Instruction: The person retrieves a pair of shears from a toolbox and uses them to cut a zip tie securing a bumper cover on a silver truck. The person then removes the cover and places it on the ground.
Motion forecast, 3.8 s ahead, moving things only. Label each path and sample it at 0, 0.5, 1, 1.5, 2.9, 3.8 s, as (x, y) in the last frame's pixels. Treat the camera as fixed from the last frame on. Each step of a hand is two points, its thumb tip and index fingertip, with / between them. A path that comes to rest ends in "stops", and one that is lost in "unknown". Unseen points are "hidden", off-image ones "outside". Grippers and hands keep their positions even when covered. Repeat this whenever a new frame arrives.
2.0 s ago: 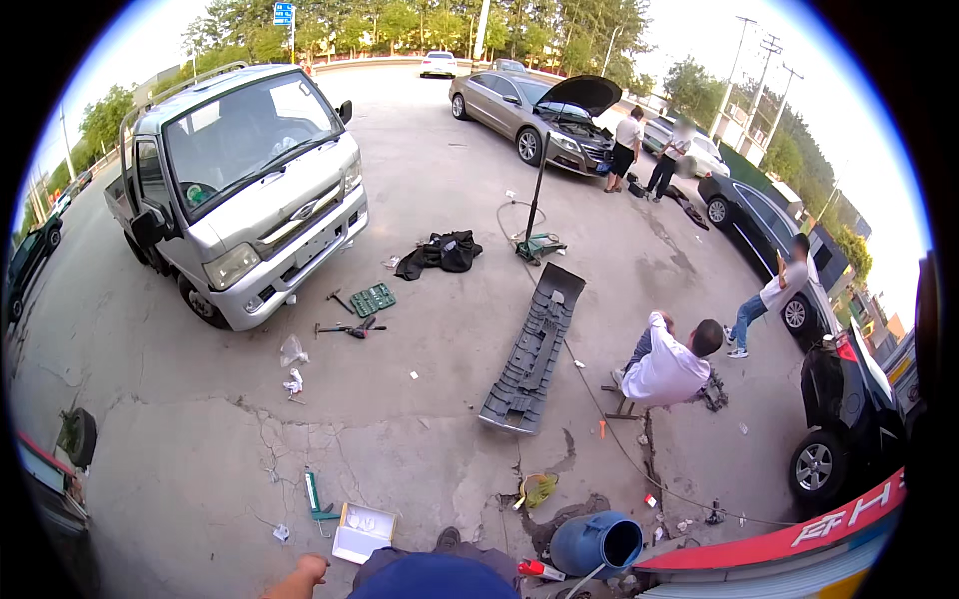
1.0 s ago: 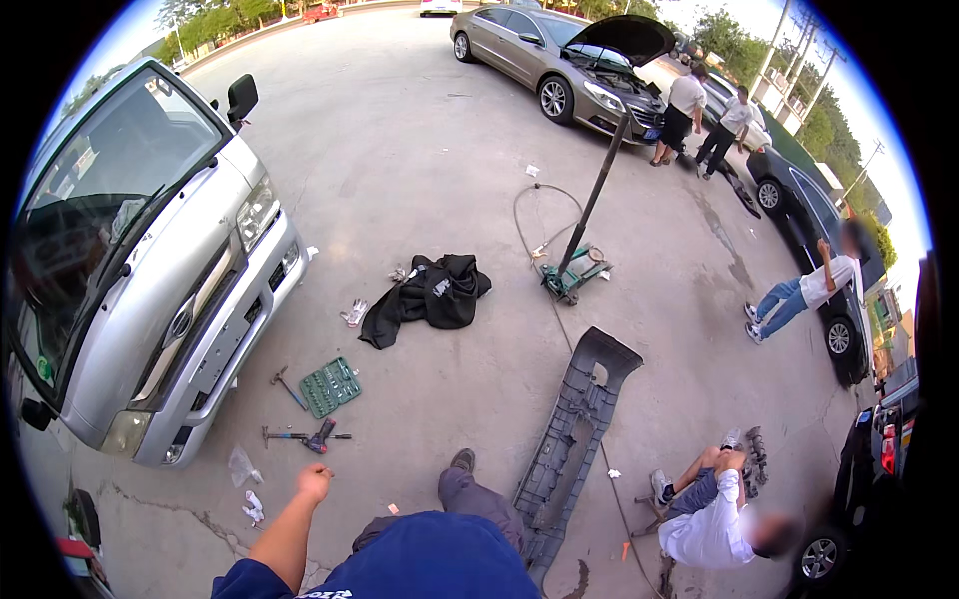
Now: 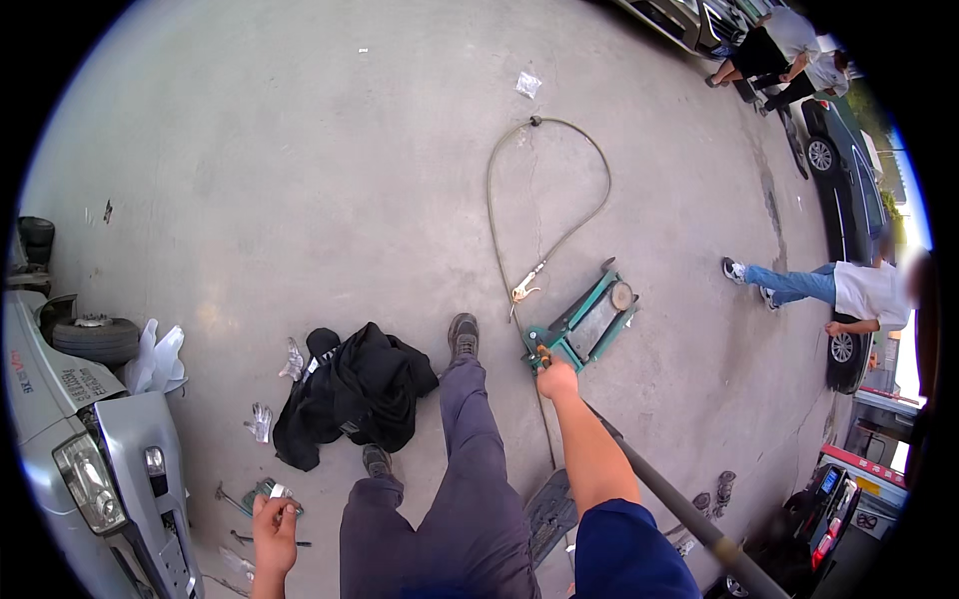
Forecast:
orange and black pliers: (542, 356) (541, 294) (543, 321) (552, 323) (535, 306) (446, 315)
white tape roll: (277, 493) (285, 430) (299, 366) (316, 304) (456, 322) (455, 312)
air blow gun: (524, 288) (524, 288) (524, 288) (524, 288) (524, 288) (519, 307)
olive air hose: (535, 121) (535, 121) (535, 121) (535, 121) (535, 121) (591, 197)
left hand: (289, 512)/(292, 513) (329, 552)/(326, 551) (312, 527)/(309, 530) (337, 322)/(340, 324) (467, 327)/(466, 333) (466, 317)/(459, 322)
right hand: (539, 369)/(550, 363) (544, 310)/(546, 305) (540, 331)/(547, 332) (550, 328)/(558, 329) (520, 314)/(525, 320) (541, 298)/(539, 295)

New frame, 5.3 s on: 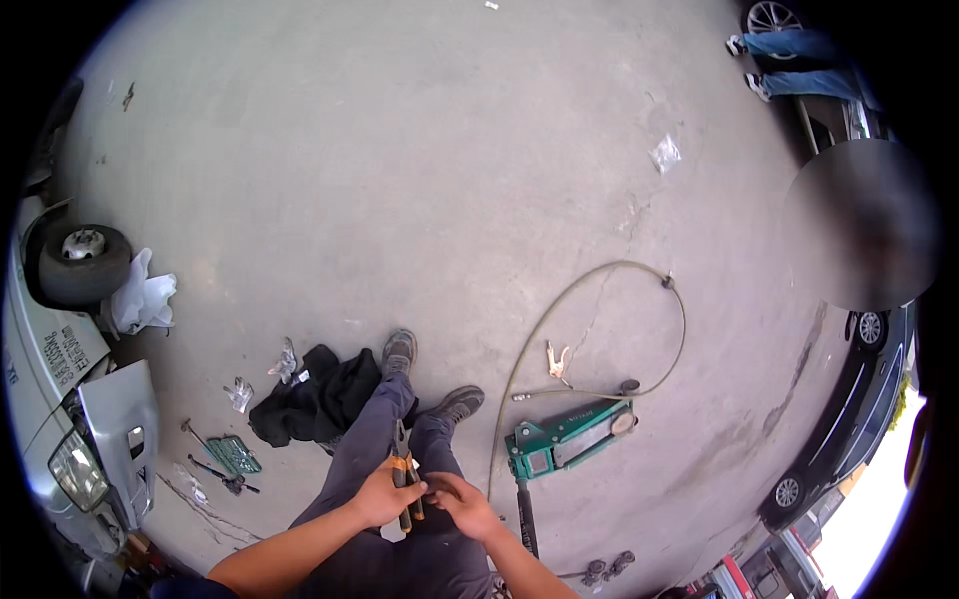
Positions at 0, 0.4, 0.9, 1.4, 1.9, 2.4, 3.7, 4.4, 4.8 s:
orange and black pliers: (403, 472) (324, 411) (258, 163) hidden hidden (37, 346) (244, 560) hidden hidden
white tape roll: (393, 530) (256, 543) hidden hidden (46, 477) (78, 481) (233, 548) hidden hidden
left hand: (423, 482)/(413, 475) (264, 505)/(279, 483) unknown
right hand: (439, 494)/(432, 471) (287, 534)/(282, 452) (181, 298)/(189, 202) unknown

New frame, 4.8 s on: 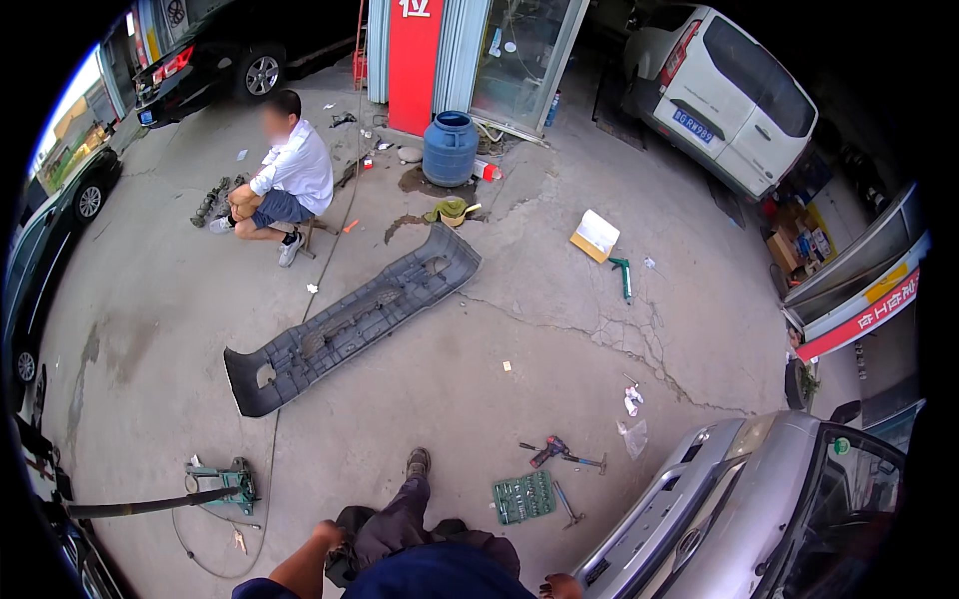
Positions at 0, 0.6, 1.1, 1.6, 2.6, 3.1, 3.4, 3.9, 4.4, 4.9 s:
left hand: (345, 532)/(341, 534) (433, 307)/(424, 312) (466, 236)/(459, 243) (529, 114)/(526, 117) (592, 75)/(589, 78) (568, 68)/(565, 70) (566, 64)/(563, 67) (607, 40)/(606, 42) (597, 24)/(599, 27) (587, 18)/(586, 19)
right hand: (545, 575)/(541, 578) (565, 417)/(562, 422) (625, 232)/(623, 236) (610, 197)/(607, 202) (628, 121)/(627, 123) (629, 95)/(626, 98) (628, 86)/(625, 88) (608, 35)/(609, 39) (600, 21)/(603, 25) (590, 21)/(588, 24)

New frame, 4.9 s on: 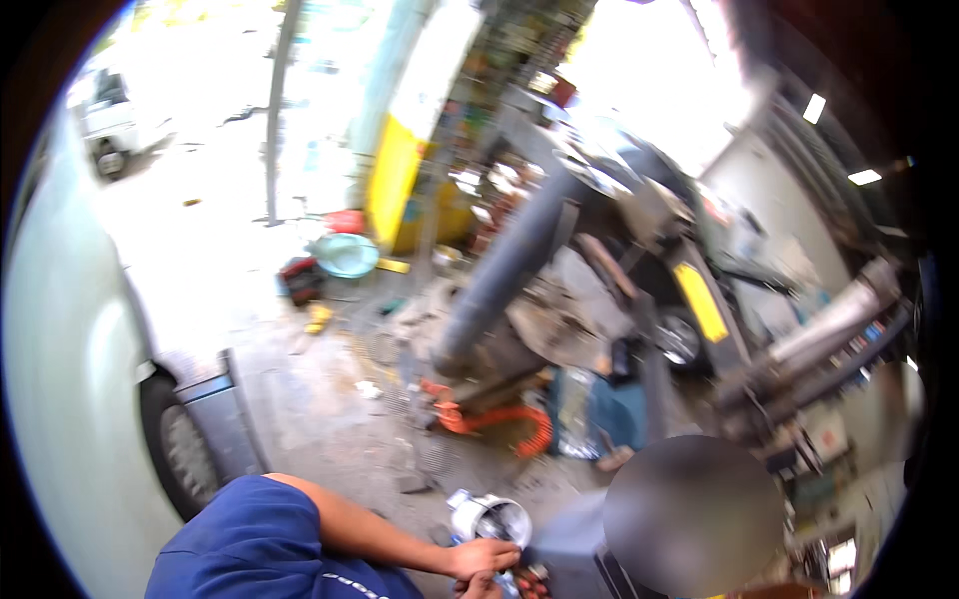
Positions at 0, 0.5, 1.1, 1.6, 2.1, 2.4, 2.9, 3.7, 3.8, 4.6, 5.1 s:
silver metal shears: hidden hidden hidden hidden (146, 207) (146, 207) (146, 207) (146, 207) (146, 207) (144, 181) (169, 132)
left hand: (510, 565)/(507, 568) (293, 400)/(313, 409) (202, 242)/(212, 245) (164, 140)/(172, 143) (169, 108)/(171, 111) (159, 145)/(158, 147) (109, 194)/(107, 200) (118, 165)/(117, 167) (124, 170)/(124, 172) (125, 175)/(125, 177) (155, 110)/(161, 104)
right hand: (471, 571)/(470, 567) (263, 439)/(285, 454) (182, 261)/(195, 265) (165, 145)/(168, 161) (172, 111)/(168, 126) (183, 140)/(184, 140) (168, 136)/(170, 137) (146, 168)/(148, 170) (147, 182)/(149, 185) (145, 179)/(145, 180) (158, 116)/(156, 116)

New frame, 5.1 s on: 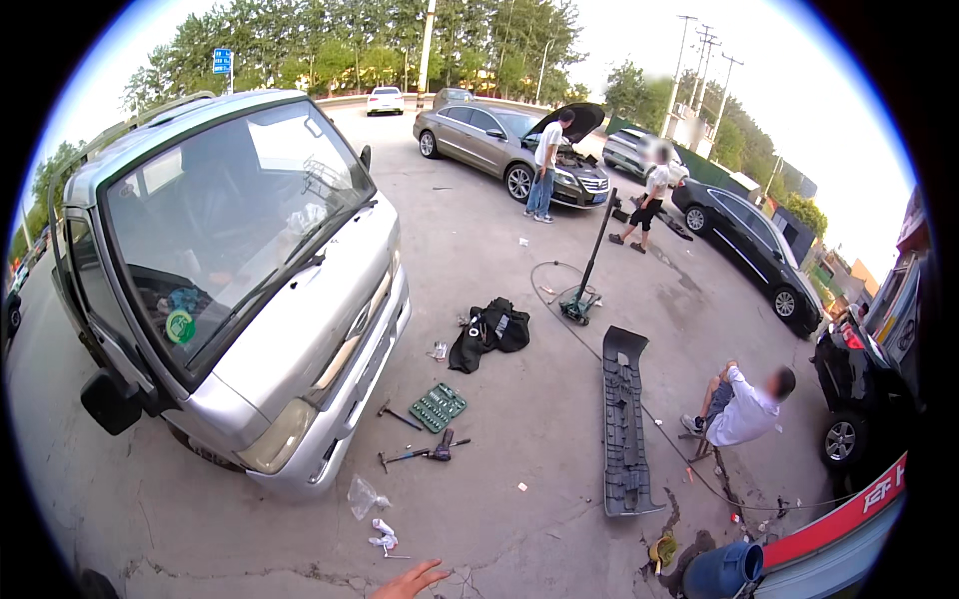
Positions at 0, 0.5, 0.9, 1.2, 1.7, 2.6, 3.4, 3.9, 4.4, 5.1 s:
silver metal shears: (468, 576) (531, 420) (611, 343) (600, 293) (571, 242) (480, 192) (384, 259) (373, 300) (369, 308) (383, 315)
left hand: outside/(446, 577) (542, 431)/(535, 421) (614, 343)/(606, 350) (564, 309)/(556, 313) (526, 259)/(521, 263) (476, 275)/(478, 279) (391, 268)/(391, 273) (375, 301)/(376, 312) (380, 304)/(378, 308) (383, 303)/(382, 309)
right hand: outside (530, 444)/(521, 446) (603, 350)/(602, 348) (596, 295)/(595, 301) (570, 245)/(571, 251) (480, 196)/(484, 200) (389, 257)/(388, 258) (378, 297)/(375, 299) (374, 305)/(369, 307) (385, 312)/(382, 316)

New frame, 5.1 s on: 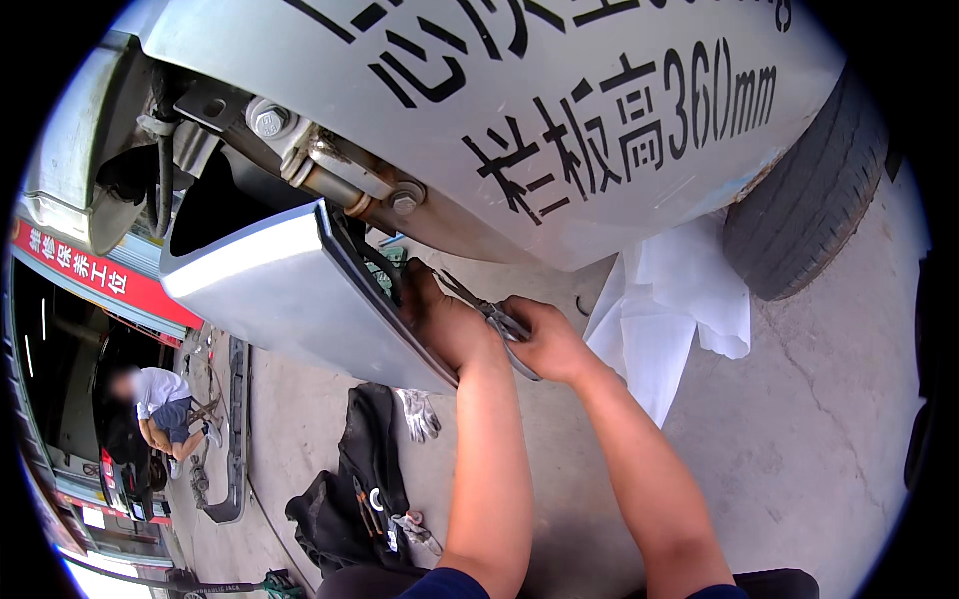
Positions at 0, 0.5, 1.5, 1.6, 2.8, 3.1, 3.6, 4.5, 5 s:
silver metal shears: (493, 316) (486, 303) (471, 299) (471, 299) (533, 317) (556, 314) (586, 325) (597, 326) (598, 325)
thin wire with connector: hidden (413, 261) (411, 261) (412, 261) (405, 328) (406, 303) (499, 316) (523, 321) (521, 323)
left hand: (417, 266)/(418, 252) (415, 265)/(421, 251) (415, 271)/(428, 260) (415, 271)/(428, 260) (424, 309)/(432, 308) (413, 303)/(401, 311) (517, 326)/(512, 304) (540, 342)/(538, 316) (538, 340)/(535, 313)
right hand: (497, 338)/(512, 326) (494, 327)/(508, 312) (467, 312)/(472, 314) (467, 311)/(472, 314) (521, 330)/(538, 327) (543, 325)/(559, 319) (597, 356)/(619, 336) (669, 343)/(685, 310) (659, 346)/(676, 312)

